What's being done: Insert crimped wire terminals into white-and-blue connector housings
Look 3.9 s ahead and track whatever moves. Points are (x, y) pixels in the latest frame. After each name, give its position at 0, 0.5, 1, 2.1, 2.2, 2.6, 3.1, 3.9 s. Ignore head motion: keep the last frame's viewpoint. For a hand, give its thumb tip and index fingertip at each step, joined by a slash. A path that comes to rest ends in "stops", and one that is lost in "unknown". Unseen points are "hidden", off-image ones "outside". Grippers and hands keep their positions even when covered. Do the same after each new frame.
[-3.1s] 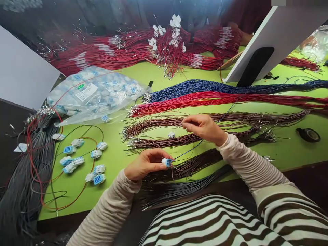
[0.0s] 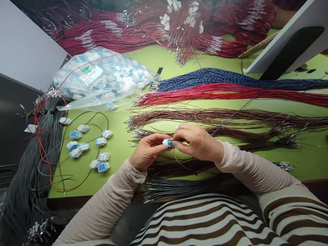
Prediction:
white-and-blue connector housing with wires: (168, 143) (167, 142) (166, 141) (166, 142) (166, 142) (166, 142) (166, 140) (162, 129)
bundle of bright red wires: (225, 95) (225, 95) (225, 95) (225, 95) (225, 95) (225, 95) (225, 95) (237, 93)
left hand: (169, 146)/(169, 138) (170, 145)/(169, 137) (169, 146)/(168, 137) (168, 145)/(168, 136) (168, 145)/(168, 136) (167, 146)/(167, 136) (168, 143)/(168, 135) (163, 129)/(163, 124)
right hand: (174, 141)/(175, 143) (173, 141)/(174, 143) (170, 141)/(172, 144) (170, 141)/(171, 144) (169, 141)/(170, 144) (168, 142)/(170, 143) (169, 140)/(170, 142) (181, 103)/(182, 105)

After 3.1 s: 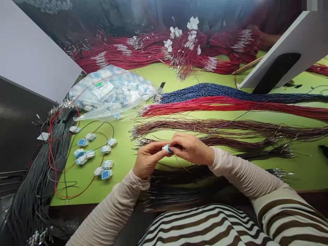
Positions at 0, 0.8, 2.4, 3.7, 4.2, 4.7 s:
white-and-blue connector housing with wires: (167, 148) (164, 138) (166, 140) hidden hidden (164, 143)
bundle of bright red wires: (223, 107) (231, 106) (244, 113) (244, 115) (243, 115) (238, 116)
left hand: (169, 151)/(169, 143) (165, 138)/(165, 133) (173, 139)/(159, 124) unknown
right hand: (170, 148)/(171, 150) (182, 114)/(182, 115) (233, 117)/(229, 113) (308, 115)/(314, 113) (312, 123)/(311, 119) (251, 119)/(241, 112)

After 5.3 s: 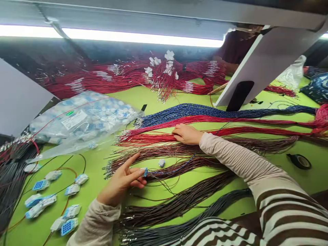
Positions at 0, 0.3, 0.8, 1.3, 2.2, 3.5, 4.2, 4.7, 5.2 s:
white-and-blue connector housing with wires: (145, 172) (149, 171) (147, 179) (146, 181) (145, 179) (146, 171) (146, 170) stops
bundle of bright red wires: (215, 133) (209, 135) (207, 137) (214, 135) (207, 141) stops
single bright red crimped wire: hidden hidden hidden hidden hidden (130, 145) (147, 149) (156, 165) (155, 165)
left hand: (148, 170)/(140, 153) (152, 168)/(143, 148) (151, 174)/(144, 155) (149, 177)/(145, 157) (149, 177)/(147, 158) (149, 171)/(150, 158) (146, 169)/(149, 162) stops
right hand: (174, 137)/(174, 136) (167, 138)/(163, 134) (164, 141)/(160, 136) (178, 138)/(175, 137) (150, 150)/(138, 147) (129, 147)/(134, 150) (146, 151)/(146, 152) (156, 165)/(157, 170) (154, 166)/(156, 170)

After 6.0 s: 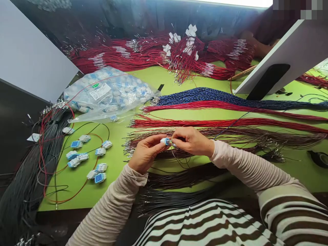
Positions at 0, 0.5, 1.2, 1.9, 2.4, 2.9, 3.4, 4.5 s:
single crimson crimped wire: hidden hidden hidden hidden hidden (152, 94) (140, 109) (172, 134)
left hand: (167, 144)/(165, 136) (169, 147)/(168, 138) (169, 147)/(169, 138) (163, 140)/(162, 134) (164, 139)/(163, 133) (163, 139)/(162, 133) (164, 140)/(164, 134) (164, 141)/(165, 134)
right hand: (172, 141)/(173, 145) (171, 143)/(173, 146) (172, 144)/(171, 146) (182, 117)/(182, 118) (184, 107)/(184, 104) (150, 97)/(150, 100) (139, 111)/(139, 112) (171, 133)/(174, 137)

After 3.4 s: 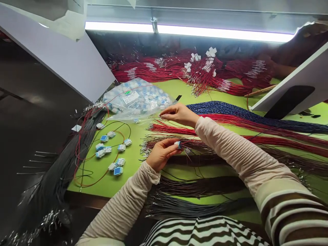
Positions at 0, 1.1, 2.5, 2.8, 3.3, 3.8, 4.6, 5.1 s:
single crimson crimped wire: (162, 115) (187, 141) (185, 145) (187, 146) stops
left hand: (180, 145)/(179, 140) (180, 146)/(180, 140) (182, 150)/(181, 143) (182, 151)/(181, 143) (183, 154)/(181, 144) stops
right hand: (161, 117)/(160, 118) (186, 140)/(188, 144) (183, 145)/(185, 148) (186, 145)/(187, 147) stops

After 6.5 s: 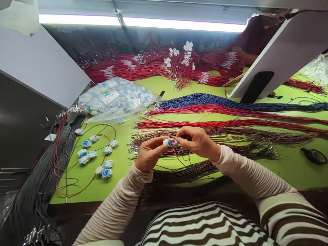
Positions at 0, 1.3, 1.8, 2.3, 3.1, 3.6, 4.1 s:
left hand: (169, 145)/(169, 137) (168, 146)/(168, 137) (166, 141)/(167, 135) stops
right hand: (176, 140)/(177, 142) (174, 139)/(174, 140) (183, 133)/(179, 130) (195, 158)/(188, 160) (189, 140)/(182, 140) (188, 139)/(180, 137) (187, 138)/(179, 137)

